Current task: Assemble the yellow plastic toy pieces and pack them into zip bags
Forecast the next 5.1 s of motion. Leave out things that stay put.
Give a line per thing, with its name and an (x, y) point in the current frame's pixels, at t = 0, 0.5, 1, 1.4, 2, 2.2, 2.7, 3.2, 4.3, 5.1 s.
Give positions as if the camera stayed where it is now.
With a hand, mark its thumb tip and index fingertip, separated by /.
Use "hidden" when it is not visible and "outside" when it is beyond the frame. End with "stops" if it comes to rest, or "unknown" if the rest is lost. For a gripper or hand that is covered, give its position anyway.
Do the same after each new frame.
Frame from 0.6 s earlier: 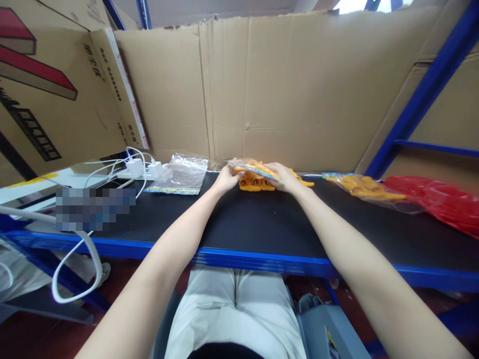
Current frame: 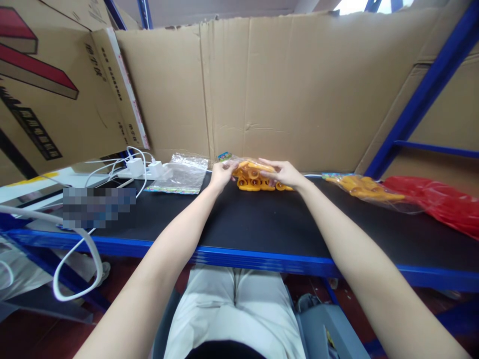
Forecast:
clear plastic bag with colorful header: (251, 170) (252, 166) (252, 165) (252, 161) (251, 157) (253, 160) (252, 159) (262, 154) (249, 167) (253, 179)
right hand: (261, 175)/(259, 159) (267, 155)/(264, 155) (270, 149)/(268, 155) (272, 148)/(268, 152) (269, 150)/(265, 145) (274, 147)/(267, 145) (270, 149)/(268, 149) (287, 137)/(281, 130) (288, 149)/(281, 148) (278, 159)/(279, 159)

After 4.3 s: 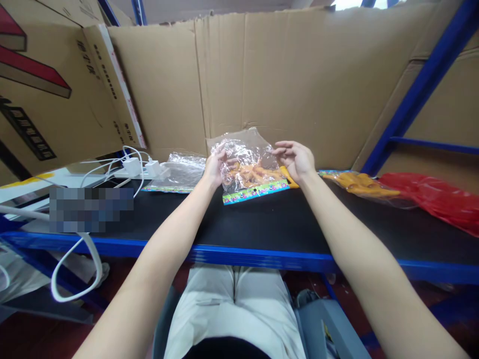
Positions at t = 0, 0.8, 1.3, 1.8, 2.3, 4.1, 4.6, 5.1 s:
clear plastic bag with colorful header: (247, 166) (251, 177) (264, 166) (252, 154) (251, 153) (250, 158) (258, 161) (262, 150)
left hand: (227, 148)/(228, 142) (236, 152)/(243, 154) (247, 163)/(241, 173) (226, 153)/(226, 166) (224, 157)/(224, 169) (229, 154)/(229, 164) (241, 173)/(231, 180) (263, 185)/(264, 161)
right hand: (285, 147)/(279, 146) (275, 157)/(276, 157) (296, 144)/(291, 148) (275, 148)/(275, 160) (272, 154)/(270, 161) (272, 157)/(270, 162) (277, 160)/(276, 165) (284, 150)/(279, 156)

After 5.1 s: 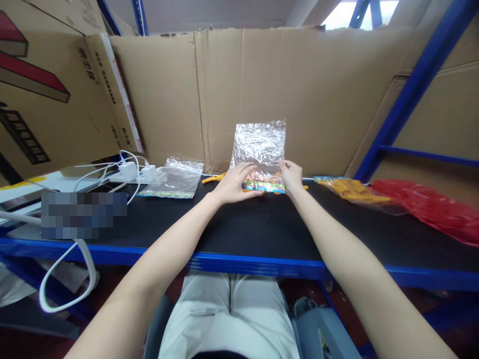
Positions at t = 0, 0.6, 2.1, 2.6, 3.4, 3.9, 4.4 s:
clear plastic bag with colorful header: (258, 157) (209, 146) (183, 178) (180, 174) (174, 180) stops
left hand: (259, 191)/(260, 168) (194, 170)/(213, 164) (189, 203)/(202, 187) (188, 196)/(196, 194) (222, 180)/(220, 175) (232, 187)/(232, 181) (224, 181)/(225, 182)
right hand: (280, 157)/(275, 162) (261, 173)/(262, 167) (255, 194)/(255, 179) (255, 194)/(255, 180) (260, 187)/(264, 181) (266, 182)/(266, 178) (289, 168)/(292, 161)

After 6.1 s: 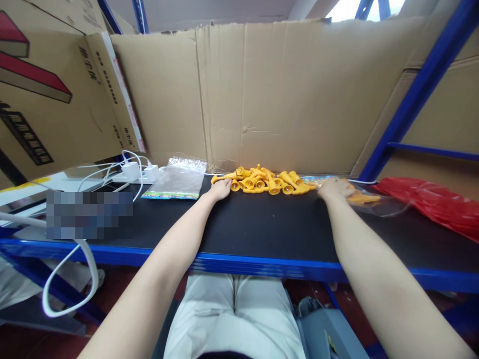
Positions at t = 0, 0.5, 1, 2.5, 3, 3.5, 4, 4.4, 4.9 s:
clear plastic bag with colorful header: (355, 194) (349, 193) (325, 179) (258, 173) (256, 174) (255, 174) (254, 171) (256, 170) (260, 168)
left hand: (232, 181)/(235, 183) (232, 182)/(236, 182) (231, 183)/(235, 183) (236, 173)/(239, 168) (238, 168)/(241, 168) (237, 162)/(238, 165) (243, 166)/(243, 166) (245, 169)/(232, 157) (246, 162)/(247, 163)
right hand: (328, 187)/(337, 182) (319, 191)/(331, 184) (312, 173)/(322, 170) (281, 168)/(273, 160) (275, 177)/(268, 167) (263, 180)/(262, 158) (262, 163)/(259, 162) (272, 156)/(267, 161) (280, 150)/(273, 151)

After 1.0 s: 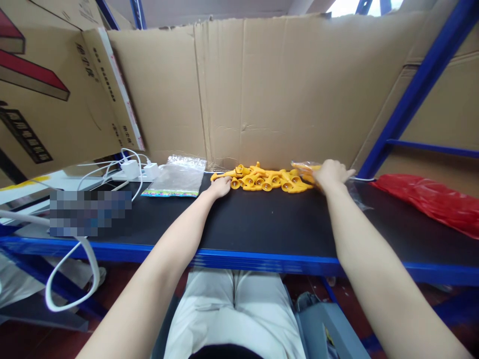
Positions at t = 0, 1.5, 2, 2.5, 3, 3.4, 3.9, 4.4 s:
clear plastic bag with colorful header: (323, 176) (257, 170) (256, 171) (254, 170) (253, 168) (255, 167) (259, 164) (261, 166)
left hand: (230, 181)/(234, 181) (235, 170)/(238, 165) (238, 165)/(240, 165) (236, 159)/(237, 162) (242, 163)/(243, 163) (244, 166)/(231, 155) (245, 159)/(246, 160) (248, 164)/(249, 164)
right hand: (311, 170)/(321, 167) (280, 165)/(272, 157) (274, 174)/(267, 164) (262, 177)/(261, 156) (261, 160)/(259, 159) (271, 153)/(266, 158) (279, 147)/(272, 148) (283, 144)/(275, 137)

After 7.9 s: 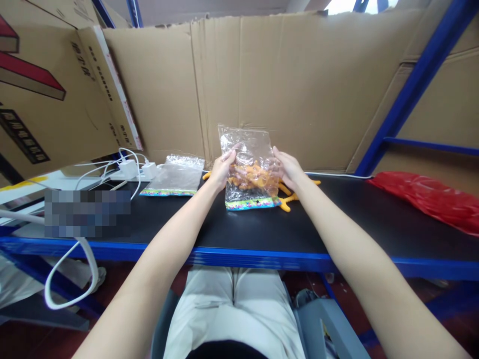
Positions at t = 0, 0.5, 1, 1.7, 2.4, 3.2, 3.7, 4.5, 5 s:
clear plastic bag with colorful header: (249, 170) (255, 166) (254, 167) (248, 163) (257, 148) (248, 145) (246, 146) (259, 168) (250, 176)
left hand: (237, 150)/(238, 145) (234, 149)/(238, 149) (230, 153)/(229, 161) (223, 152)/(222, 159) (228, 153)/(228, 164) (220, 150)/(220, 164) (219, 152)/(217, 166) (234, 157)/(231, 167) (225, 157)/(225, 162)
right hand: (271, 149)/(272, 155) (278, 144)/(278, 157) (276, 148)/(279, 158) (270, 152)/(273, 161) (283, 144)/(277, 152) (275, 147)/(274, 157) (271, 150)/(270, 158) (287, 145)/(282, 155) (272, 152)/(273, 161)

